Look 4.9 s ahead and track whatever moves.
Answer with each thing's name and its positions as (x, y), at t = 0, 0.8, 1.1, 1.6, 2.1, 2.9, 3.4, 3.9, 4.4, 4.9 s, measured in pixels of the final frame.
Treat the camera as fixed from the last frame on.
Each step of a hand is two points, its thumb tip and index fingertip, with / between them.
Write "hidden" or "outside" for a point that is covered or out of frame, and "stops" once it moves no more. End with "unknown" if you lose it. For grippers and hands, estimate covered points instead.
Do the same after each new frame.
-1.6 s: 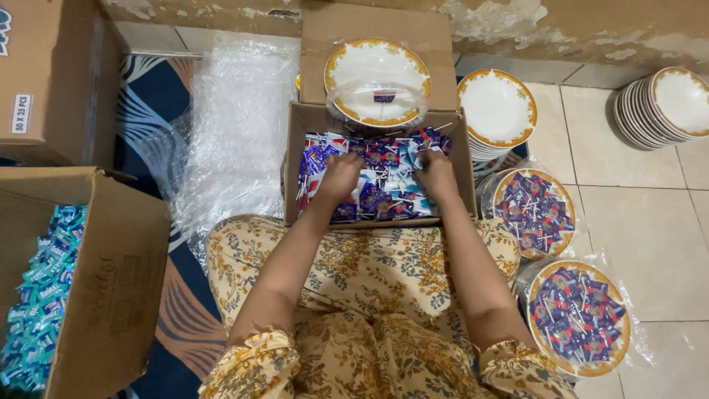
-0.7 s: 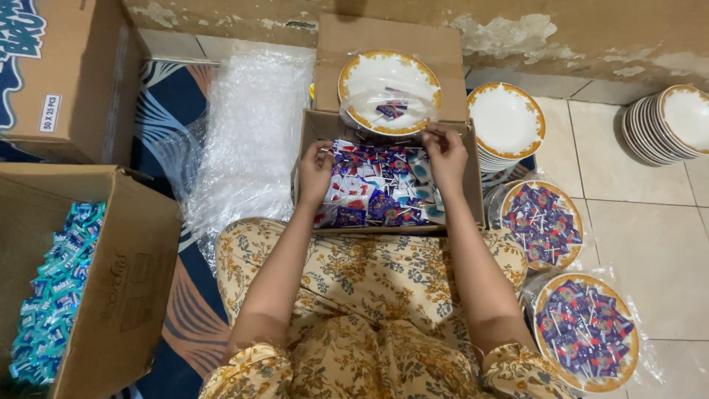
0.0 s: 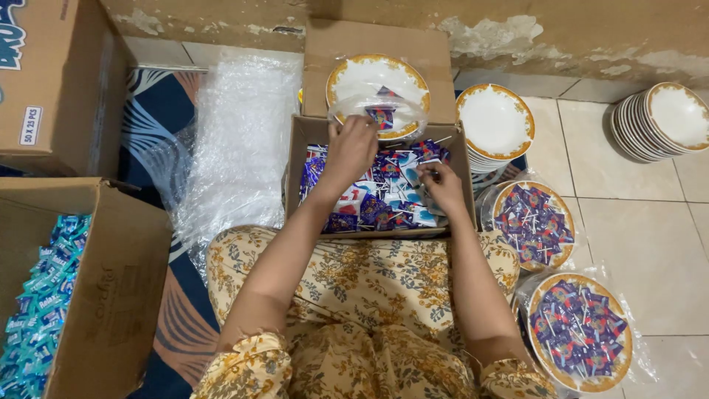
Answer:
purple wrapped lollipop: hidden (415, 180) (405, 160) (382, 108) (382, 108) hidden hidden hidden hidden hidden
purple wrapped lollipop: hidden hidden hidden (362, 172) (361, 167) (377, 127) (384, 113) (384, 113) hidden hidden
purple and white wrapped lollipop: hidden hidden hidden hidden hidden (410, 179) (411, 178) (417, 167) (393, 113) (393, 113)
left hand: (374, 138)/(379, 129) (365, 178)/(370, 168) (363, 185)/(375, 171) (362, 183)/(358, 168) (356, 174)/(363, 166) (363, 132)/(364, 127) (369, 149)/(378, 130) (361, 182)/(361, 167) (360, 184)/(354, 166) (356, 160)/(358, 154)
right hand: (419, 176)/(418, 168) (413, 186)/(412, 177) (418, 166)/(419, 152) (418, 154)/(420, 145) (418, 189)/(421, 172) (405, 191)/(407, 179) (408, 187)/(405, 178) (419, 158)/(416, 152) (407, 148)/(408, 143) (402, 180)/(399, 177)

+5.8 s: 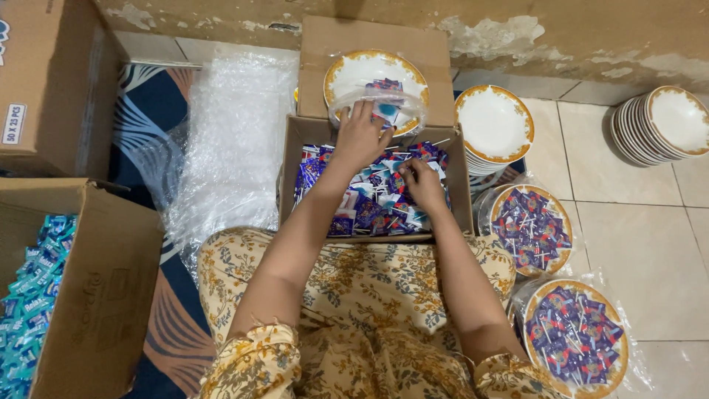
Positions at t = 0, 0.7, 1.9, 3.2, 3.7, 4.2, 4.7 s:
purple wrapped lollipop: hidden hidden hidden (350, 166) (384, 127) (377, 113) (377, 113)
purple wrapped lollipop: hidden hidden hidden hidden (409, 171) (407, 143) (390, 113)
left hand: (391, 132)/(381, 125) (390, 126)/(391, 118) (410, 136)/(388, 109) (358, 184)/(360, 180) (367, 130)/(374, 118) (345, 166)/(349, 155) (354, 181)/(357, 169)
right hand: (400, 170)/(400, 168) (400, 171)/(401, 170) (394, 186)/(394, 173) (409, 191)/(411, 172) (401, 180)/(403, 168) (420, 149)/(420, 135) (380, 135)/(377, 119)

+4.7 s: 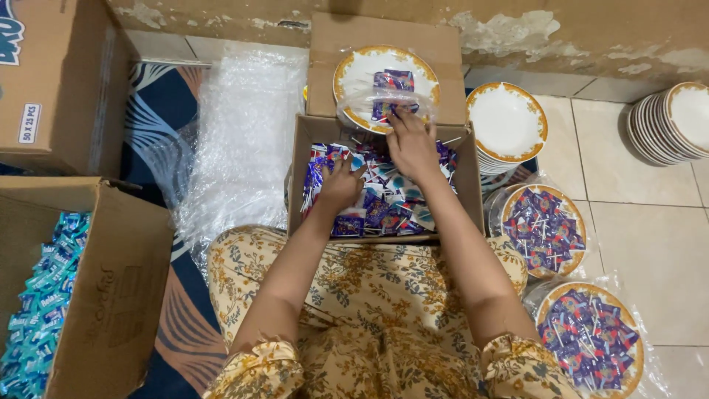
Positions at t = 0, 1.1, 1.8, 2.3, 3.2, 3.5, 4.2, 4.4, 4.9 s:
purple wrapped lollipop: (354, 164) (362, 154) (381, 114) (381, 114) (381, 114) hidden hidden hidden hidden
purple wrapped lollipop: hidden hidden (414, 166) (400, 106) (400, 106) hidden hidden hidden hidden
purple wrapped lollipop: hidden hidden hidden (377, 180) (387, 149) (391, 111) stops
purple wrapped lollipop: hidden hidden hidden hidden (417, 173) (417, 168) (408, 111) stops
left hand: (363, 180)/(366, 168) (357, 159)/(365, 145) (365, 155)/(369, 142) (372, 191)/(381, 181) (373, 151)/(361, 164) (381, 119)/(377, 114) (372, 184)/(379, 177) (374, 189)/(382, 183) (376, 188)/(375, 176)
right hand: (390, 133)/(387, 116) (396, 204)/(396, 177) (415, 173)/(410, 158) (413, 119)/(420, 107) (417, 191)/(416, 175) (414, 193)/(411, 175) (416, 130)/(421, 111) (413, 141)/(410, 128) (394, 195)/(391, 178)

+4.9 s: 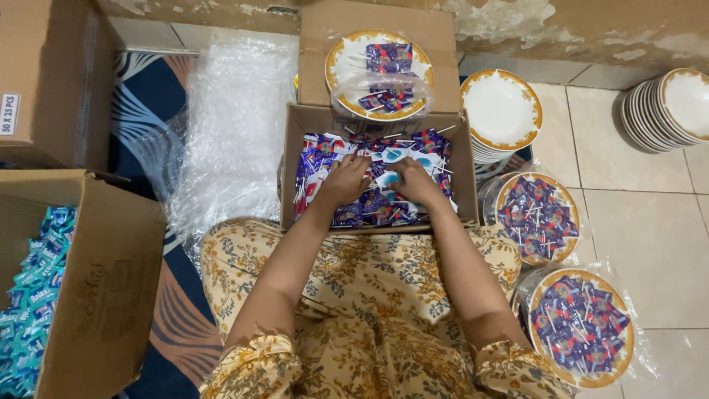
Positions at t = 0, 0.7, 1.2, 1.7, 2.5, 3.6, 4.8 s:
purple and white wrapped lollipop: (366, 166) (348, 148) (378, 102) (395, 95) (398, 89) hidden hidden
purple wrapped lollipop: hidden hidden hidden hidden (413, 173) (424, 159) (399, 98)
left hand: (370, 179)/(369, 167) (351, 160)/(350, 159) (339, 122)/(339, 121) (392, 119)/(388, 91) (419, 117)/(408, 98) (372, 166)/(375, 159) (335, 157)/(335, 133)
right hand: (389, 186)/(386, 169) (401, 120)/(399, 105) (402, 111)/(399, 98) (413, 164)/(413, 160) (410, 172)/(407, 167) (418, 162)/(422, 156) (395, 121)/(387, 107)

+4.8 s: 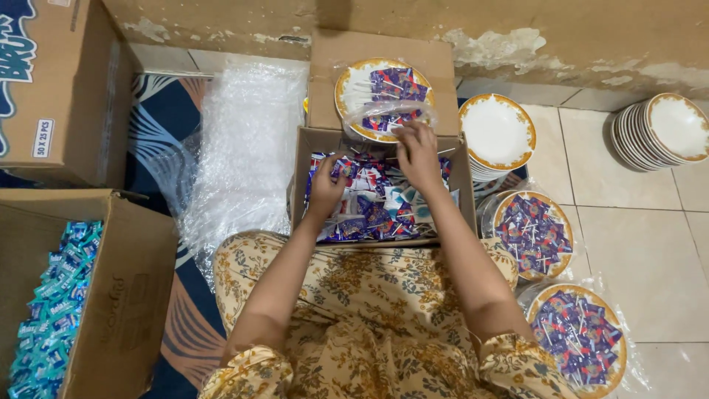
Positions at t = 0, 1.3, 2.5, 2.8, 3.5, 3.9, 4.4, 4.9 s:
purple wrapped lollipop: (343, 168) (373, 122) (373, 122) (373, 122) hidden hidden hidden hidden
purple wrapped lollipop: hidden hidden hidden hidden (344, 172) (359, 159) (394, 118) (389, 121)
left hand: (342, 177)/(343, 155) (347, 181)/(349, 167) (372, 181)/(379, 166) (374, 186)/(375, 173) (346, 185)/(352, 178) (361, 163)/(367, 157) (418, 139)/(421, 123) (394, 146)/(413, 132)
right hand: (398, 145)/(392, 132) (409, 200)/(409, 185) (412, 197)/(410, 185) (412, 198)/(410, 183) (387, 136)/(390, 132) (415, 149)/(419, 142) (414, 181)/(415, 175) (400, 201)/(399, 184)

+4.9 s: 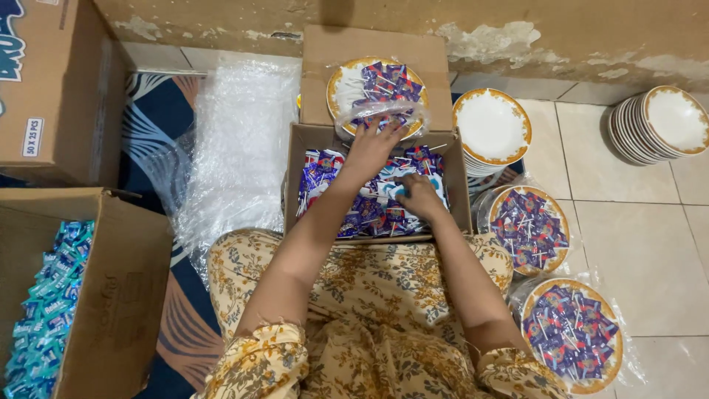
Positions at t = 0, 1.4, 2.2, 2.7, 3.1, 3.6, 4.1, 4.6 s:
purple wrapped lollipop: hidden hidden (364, 175) (381, 117) (375, 121) (375, 121) (375, 121) hidden
white and blue wrapped lollipop: hidden hidden hidden hidden hidden (389, 185) (412, 180) (378, 140)
left hand: (387, 142)/(406, 129) (328, 168)/(329, 164) (350, 182)/(349, 165) (334, 172)/(336, 164) (344, 179)/(347, 171) (373, 180)/(391, 169) (370, 179)/(371, 179) (354, 179)/(358, 177)
right hand: (395, 198)/(394, 181) (355, 118)/(362, 121) (370, 176)/(365, 173) (374, 119)/(372, 117) (380, 140)/(373, 136) (392, 198)/(396, 183) (408, 183)/(413, 171) (383, 140)/(384, 138)

